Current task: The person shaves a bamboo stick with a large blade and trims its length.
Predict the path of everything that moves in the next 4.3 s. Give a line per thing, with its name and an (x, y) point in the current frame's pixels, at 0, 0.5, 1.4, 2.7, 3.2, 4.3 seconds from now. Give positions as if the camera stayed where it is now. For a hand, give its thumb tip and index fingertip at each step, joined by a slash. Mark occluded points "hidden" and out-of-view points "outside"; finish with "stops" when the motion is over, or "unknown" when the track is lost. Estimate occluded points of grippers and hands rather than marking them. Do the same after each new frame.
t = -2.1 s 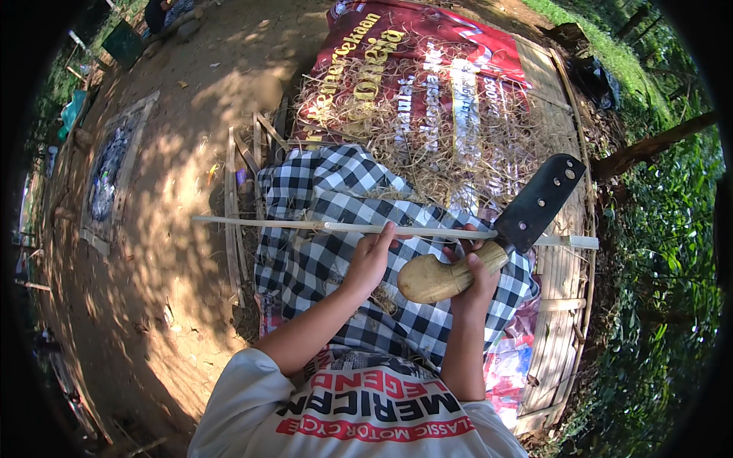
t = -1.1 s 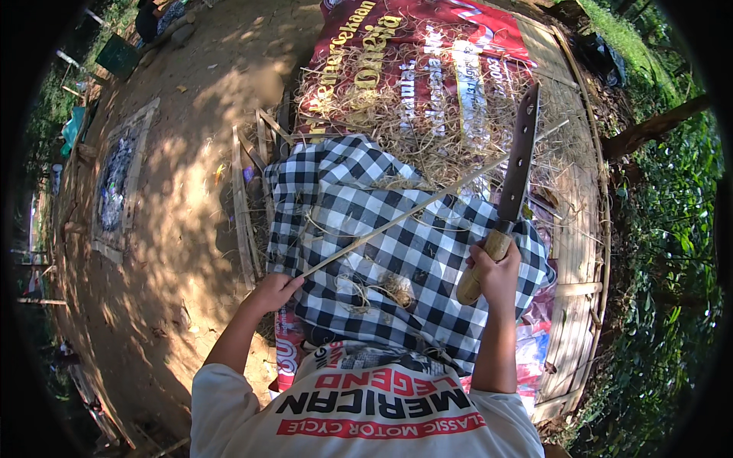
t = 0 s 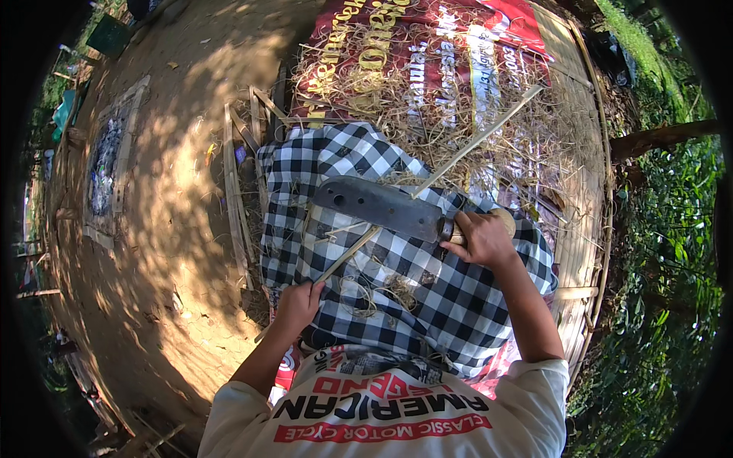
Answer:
large knife with wooden handle: (412, 218) (606, 168) (460, 164) (500, 170) (453, 200) (427, 217)
long thin bamboo stick: (417, 192) (423, 179) (431, 180) (427, 188) (422, 200) (430, 185)
right hand: (441, 244)/(462, 223) (593, 203)/(600, 209) (484, 206)/(489, 212) (486, 231)/(488, 227) (470, 248)/(471, 244) (444, 271)/(447, 269)

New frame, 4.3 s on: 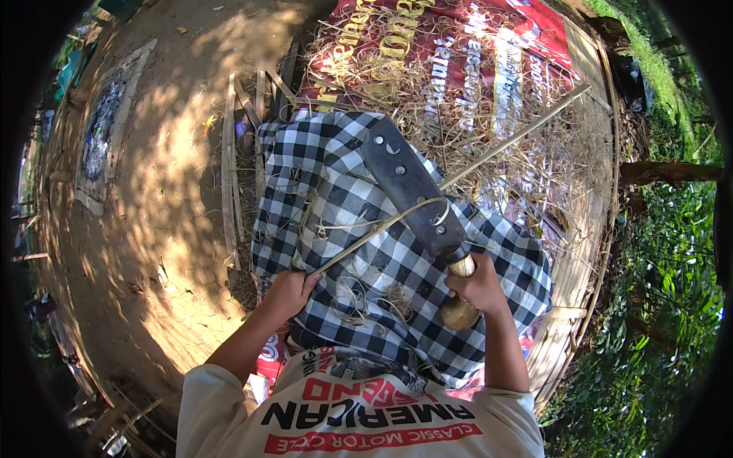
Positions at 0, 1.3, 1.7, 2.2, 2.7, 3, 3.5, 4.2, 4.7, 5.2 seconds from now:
large knife with wooden handle: (435, 223) (422, 246) (473, 229) (418, 260) (410, 263) (409, 270) (413, 267) (423, 251) (394, 263) (477, 238)
long thin bamboo stick: (441, 189) (429, 194) (424, 196) (425, 205) (414, 206) (408, 212) (413, 208) (383, 213) (394, 205) (418, 220)
left hand: (316, 274)/(302, 288) (317, 272)/(303, 285) (320, 274)/(305, 286) (322, 274)/(305, 285) (322, 274)/(305, 287) (323, 274)/(305, 286) (327, 271)/(314, 280) (329, 254)/(316, 266) (331, 254)/(318, 262) (348, 264)/(335, 285)
right hand: (446, 283)/(448, 280) (426, 308)/(424, 302) (446, 286)/(448, 283) (417, 315)/(417, 311) (421, 313)/(422, 310) (424, 319)/(423, 317) (420, 317)/(420, 315) (422, 305)/(422, 303) (410, 312)/(410, 311) (450, 285)/(451, 285)

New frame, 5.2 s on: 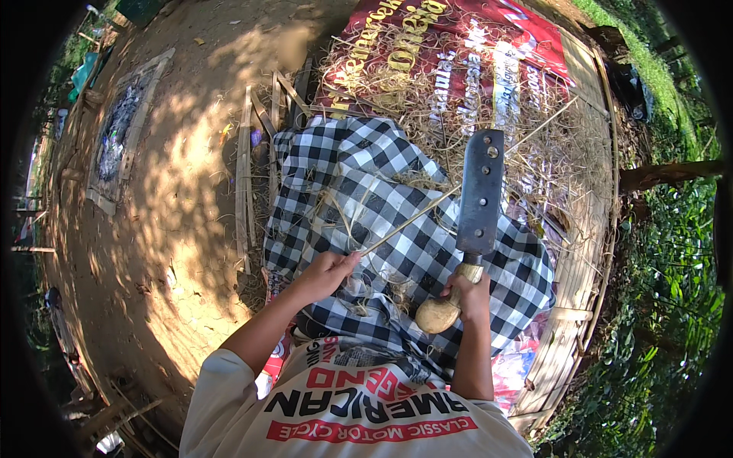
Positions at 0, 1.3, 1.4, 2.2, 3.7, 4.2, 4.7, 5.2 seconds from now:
large knife with wooden handle: (478, 231) (508, 212) (504, 210) (460, 205) (467, 227) (426, 242) (450, 236) (416, 261)
long thin bamboo stick: (421, 213) (403, 163) (406, 169) (417, 204) (421, 207) (435, 204) (414, 213) (424, 209)
left hand: (356, 254)/(343, 276) (310, 272)/(303, 279) (313, 273)/(306, 279) (319, 268)/(311, 272) stops
right hand: (453, 277)/(454, 277) (469, 271)/(481, 260) (467, 271)/(480, 259) (480, 244)/(460, 251) (485, 265)/(464, 272) (444, 278)/(432, 287) (463, 275)/(446, 283) (436, 300)/(426, 306)

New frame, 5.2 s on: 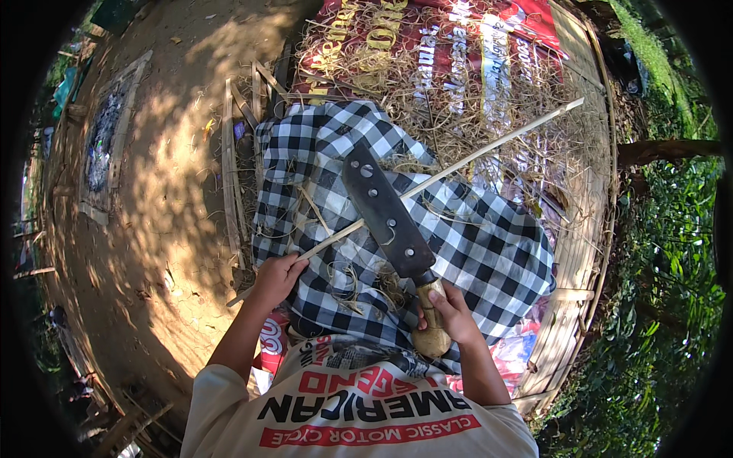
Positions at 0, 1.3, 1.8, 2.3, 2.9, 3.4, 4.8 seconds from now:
large knife with wooden handle: (405, 250) (369, 216) (395, 218) (565, 177) (376, 204) (517, 159) (578, 160)
long thin bamboo stick: (412, 192) (411, 160) (416, 170) (423, 176) (407, 160) (416, 173) (436, 151)
left hand: (307, 261)/(298, 267) (304, 252)/(290, 265) (310, 252)/(296, 265) (313, 251)/(301, 261) (300, 247)/(289, 267) (311, 247)/(297, 262) (303, 251)/(292, 260)
right hand: (429, 290)/(420, 297) (394, 254)/(414, 228) (419, 254)/(439, 229) (553, 213)/(566, 215) (397, 242)/(420, 224) (517, 195)/(533, 194) (558, 192)/(561, 196)

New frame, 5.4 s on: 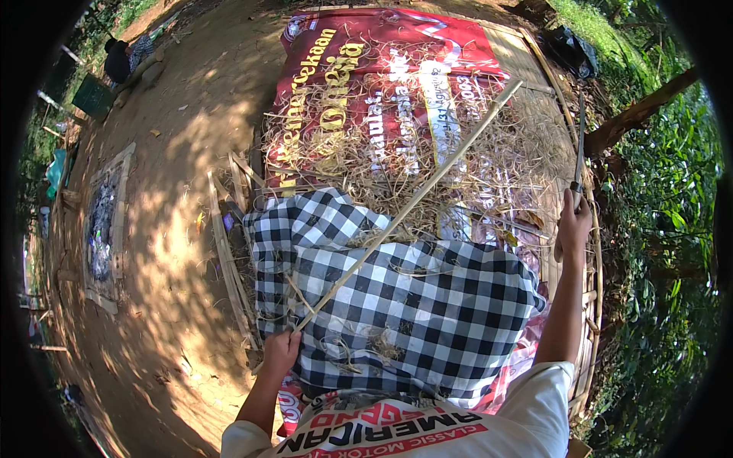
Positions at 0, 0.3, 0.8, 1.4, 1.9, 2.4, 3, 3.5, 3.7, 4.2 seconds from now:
large knife with wooden handle: (578, 169) (574, 196) (357, 289) (433, 223) (570, 177) (454, 212) (547, 168) (414, 209) (440, 195) (475, 176)
long thin bamboo stick: (402, 214) (394, 244) (386, 245) (380, 253) (387, 231) (379, 225) (379, 205) (366, 223) (380, 215) (389, 213)
left hand: (299, 333)/(293, 339) (298, 334)/(291, 342) (302, 336)/(296, 337) (305, 335)/(298, 340) (299, 339)/(293, 345) (293, 335)/(289, 340) (292, 333)/(288, 338) (287, 333)/(283, 337) (290, 327)/(284, 332) (289, 320)/(282, 327)
right hand: (567, 192)/(568, 199) (556, 237)/(556, 237) (380, 321)/(398, 301) (448, 258)/(467, 246) (559, 196)/(566, 212) (467, 258)/(485, 248) (539, 202)/(547, 205) (437, 235)/(451, 218) (460, 222)/(472, 205) (477, 202)/(494, 199)

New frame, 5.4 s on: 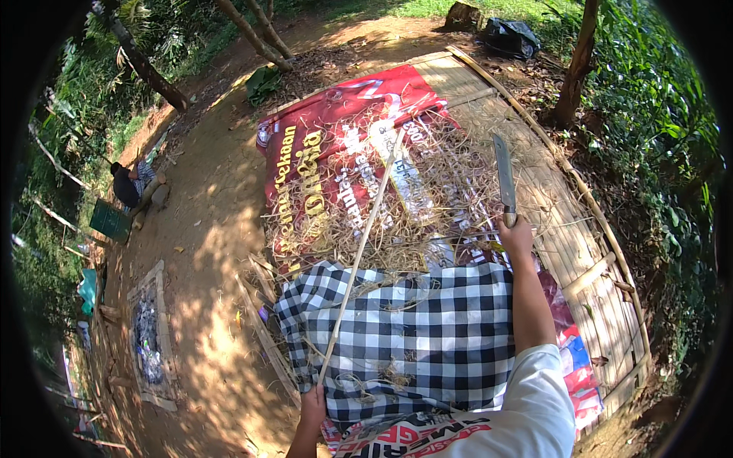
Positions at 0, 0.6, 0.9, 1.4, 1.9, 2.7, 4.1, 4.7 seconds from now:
large knife with wooden handle: (507, 195) (428, 206) (444, 192) (492, 185) (454, 175) (454, 183) (449, 180) (439, 188)
long thin bamboo stick: (360, 252) (372, 261) (372, 268) (369, 258) (388, 276) (357, 275) (375, 287) (377, 290)
left hand: (322, 385)/(323, 392) (320, 379)/(321, 386) (316, 383)/(314, 393) (318, 380)/(313, 397) (312, 397)/(303, 410) (308, 401)/(299, 414) (307, 409)/(301, 416) (305, 405)/(295, 416)
right hand: (501, 217)/(514, 219) (447, 238)/(461, 219) (454, 220)/(471, 210) (482, 211)/(492, 208) (444, 218)/(455, 200) (456, 224)/(461, 210) (438, 217)/(437, 203) (439, 227)/(442, 211)

